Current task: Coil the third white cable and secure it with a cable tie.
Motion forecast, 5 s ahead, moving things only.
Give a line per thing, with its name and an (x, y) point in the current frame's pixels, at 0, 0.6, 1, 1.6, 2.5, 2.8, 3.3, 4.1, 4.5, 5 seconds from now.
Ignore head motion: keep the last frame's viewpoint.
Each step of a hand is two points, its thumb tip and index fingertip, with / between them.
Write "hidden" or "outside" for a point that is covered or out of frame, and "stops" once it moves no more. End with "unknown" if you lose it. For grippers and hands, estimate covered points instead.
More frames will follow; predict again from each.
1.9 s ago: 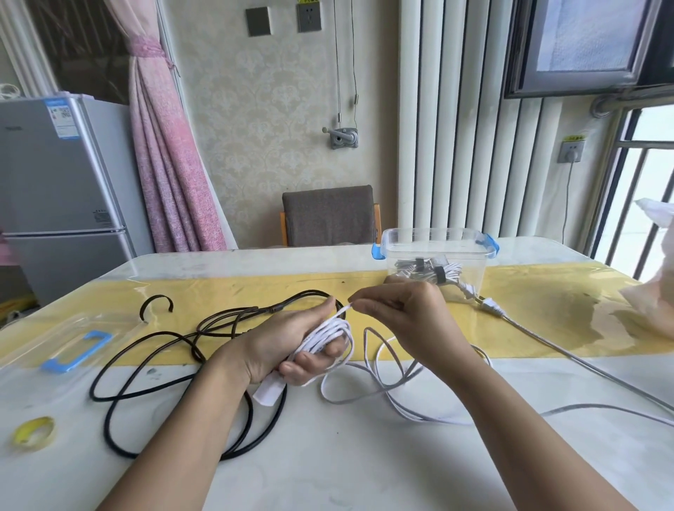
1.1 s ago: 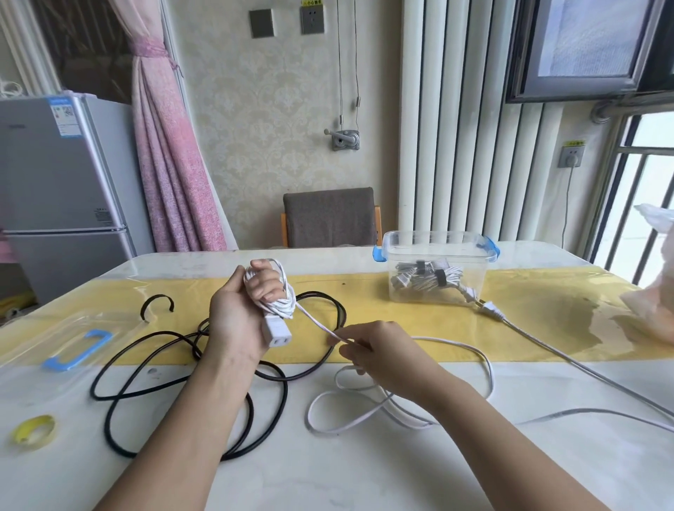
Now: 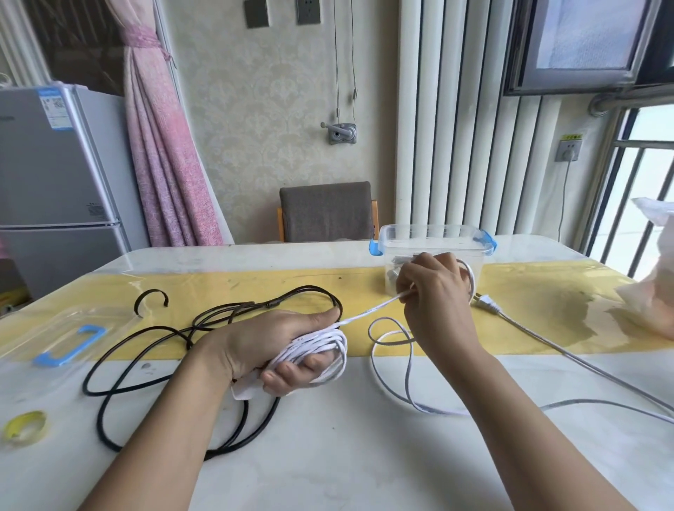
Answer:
white power cable: (319, 346) (231, 289) (227, 293) (238, 289) (313, 333) (297, 309) (268, 289) (259, 265) (317, 333) (308, 330)
left hand: (343, 306)/(309, 359) (221, 276)/(206, 269) (204, 257)/(217, 262) (210, 257)/(228, 256) (332, 304)/(320, 349) (306, 267)/(310, 304) (256, 250)/(258, 253) (283, 255)/(290, 284) (336, 299)/(329, 333) (332, 297)/(328, 322)
right hand: (421, 299)/(402, 298) (343, 334)/(330, 342) (332, 351)/(323, 370) (326, 388)/(319, 409) (374, 277)/(363, 269) (355, 302)/(350, 304) (336, 338)/(324, 343) (317, 317)/(321, 326) (355, 286)/(364, 286) (378, 275)/(373, 278)

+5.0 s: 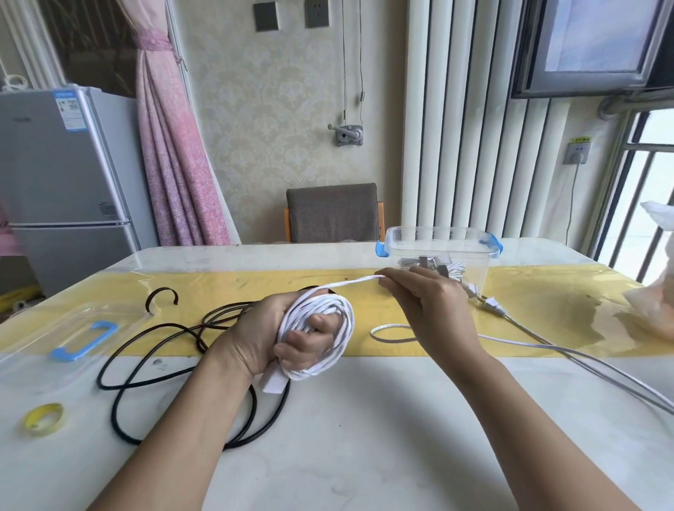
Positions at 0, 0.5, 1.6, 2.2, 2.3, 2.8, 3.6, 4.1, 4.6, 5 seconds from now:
white power cable: (316, 329) (281, 291) (324, 330) (307, 302) (287, 288) (229, 290) (315, 339) (307, 324) (270, 287) (229, 263)
left hand: (340, 297)/(336, 322) (273, 268)/(277, 269) (333, 282)/(337, 352) (298, 248)/(307, 277) (274, 249)/(277, 263) (181, 242)/(218, 265) (333, 284)/(326, 352) (323, 274)/(326, 312) (233, 243)/(259, 257) (253, 235)/(261, 274)
right hand: (385, 276)/(380, 279) (330, 331)/(329, 340) (363, 287)/(359, 287) (367, 313)/(358, 315) (359, 324)/(346, 322) (334, 349)/(319, 350) (361, 282)/(361, 277) (383, 285)/(380, 287) (338, 329)/(337, 335) (320, 337)/(332, 353)

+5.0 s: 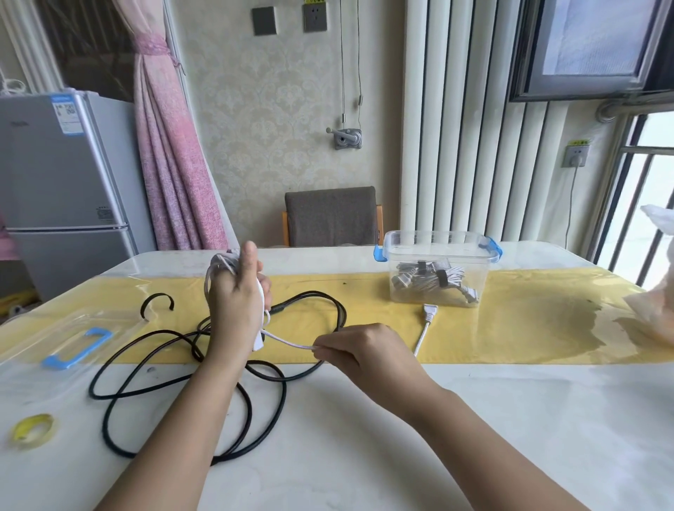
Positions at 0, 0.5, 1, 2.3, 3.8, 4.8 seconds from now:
white power cable: (223, 270) (316, 337) (310, 344) (269, 283) (349, 326) (71, 329)
left hand: (248, 240)/(256, 280) (330, 291)/(326, 345) (329, 292)/(312, 330) (304, 265)/(286, 296) (357, 327)/(351, 327) (28, 296)/(32, 287)
right hand: (317, 345)/(329, 361) (348, 297)/(348, 301) (402, 273)/(395, 275) (323, 361)/(305, 362) (363, 284)/(361, 297) (148, 399)/(139, 390)

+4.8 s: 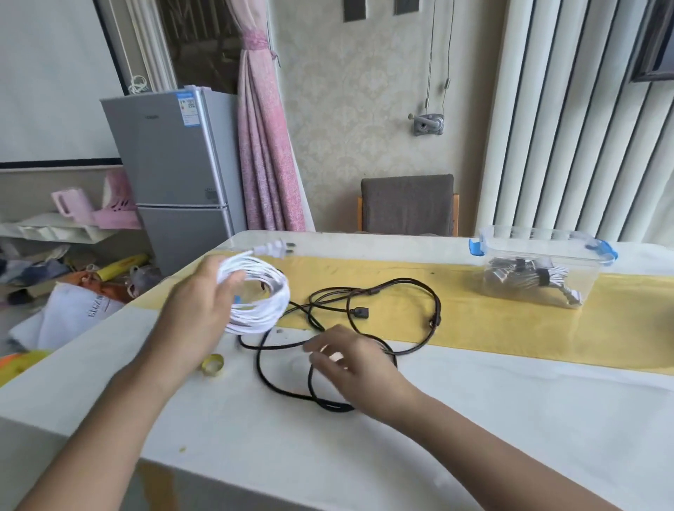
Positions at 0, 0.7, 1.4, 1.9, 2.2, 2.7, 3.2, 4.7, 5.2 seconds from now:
white power cable: (256, 294) (207, 310) (389, 284) (419, 290) (426, 308) (430, 319) (430, 327) (410, 334) (416, 342)
yellow cable tie: (213, 365) (242, 353) (407, 262) (415, 302) (419, 297) (427, 287) (434, 278) (416, 300) (423, 308)
left hand: (235, 268)/(230, 261) (186, 284)/(187, 277) (384, 260)/(381, 254) (421, 286)/(418, 270) (427, 294)/(429, 280) (440, 296)/(428, 290) (429, 280)/(434, 292) (418, 299)/(412, 299) (425, 304)/(419, 305)
right hand: (308, 353)/(297, 346) (245, 354)/(254, 361) (420, 274)/(404, 276) (423, 312)/(419, 316) (425, 306)/(441, 299) (431, 303)/(445, 286) (427, 299)/(439, 292) (420, 309)/(422, 305) (423, 305)/(432, 298)

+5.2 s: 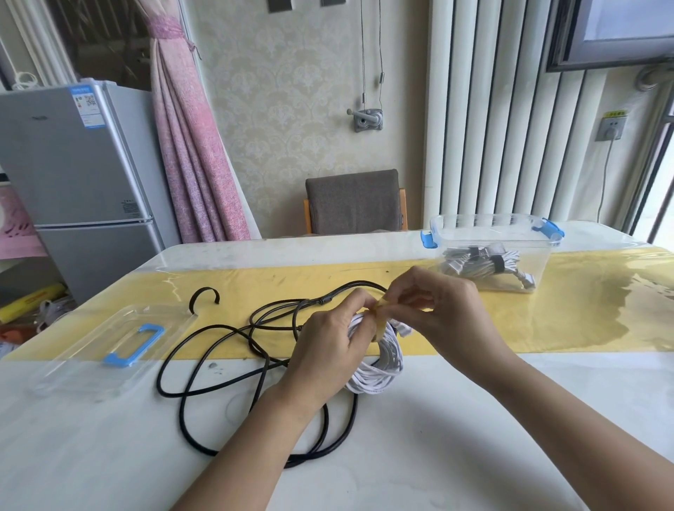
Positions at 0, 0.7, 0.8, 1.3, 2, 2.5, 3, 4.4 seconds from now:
white power cable: (377, 360) (376, 361) (375, 361) (372, 360) (415, 375) (396, 365) (401, 378) (398, 349)
yellow cable tie: (380, 317) (391, 317) (391, 316) (373, 315) (410, 326) (392, 322) (388, 328) (398, 313)
left hand: (382, 312)/(376, 314) (385, 316)/(379, 316) (384, 317)/(379, 318) (373, 315)/(372, 320) (422, 351)/(411, 342) (405, 332)/(397, 316) (418, 349)/(408, 342) (422, 349)/(369, 333)
right hand: (380, 313)/(389, 304) (398, 309)/(395, 300) (395, 307)/(396, 299) (377, 323)/(364, 311) (398, 285)/(397, 296) (380, 312)/(386, 311) (385, 301)/(386, 303) (390, 301)/(403, 311)

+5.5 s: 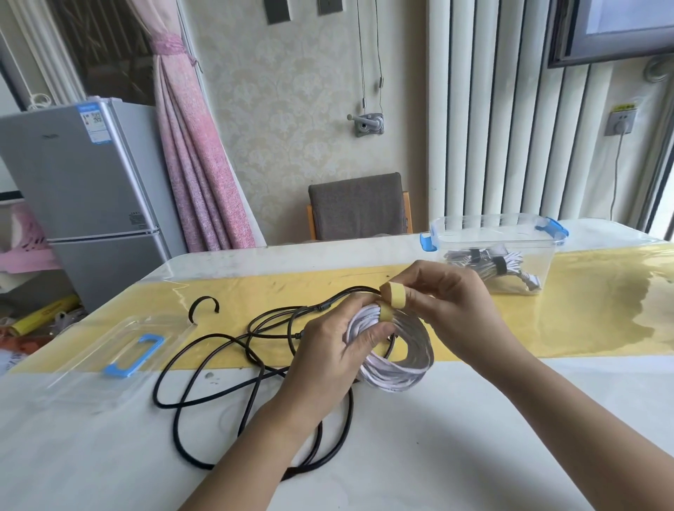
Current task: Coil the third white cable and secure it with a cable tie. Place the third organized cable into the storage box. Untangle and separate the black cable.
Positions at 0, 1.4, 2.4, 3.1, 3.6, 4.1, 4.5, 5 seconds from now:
white power cable: (392, 350) (390, 361) (426, 268) (458, 180) (488, 234) (500, 238) stops
yellow cable tie: (393, 300) (392, 327) hidden hidden hidden hidden hidden hidden
black cable: (261, 369) (261, 369) (261, 369) (261, 369) (261, 369) (261, 369) (275, 357) (346, 362)
left hand: (393, 322)/(394, 301) (382, 355)/(389, 320) (415, 282)/(415, 281) (361, 305)/(362, 303) (362, 312)/(361, 303) (337, 337)/(339, 317) (314, 392)/(276, 340) (228, 355)/(247, 357)
right hand: (384, 291)/(387, 297) (379, 344)/(388, 319) (439, 256)/(444, 239) (461, 180)/(467, 190) (522, 227)/(521, 233) (380, 373)/(372, 347) (430, 307)/(446, 310) outside/(662, 274)

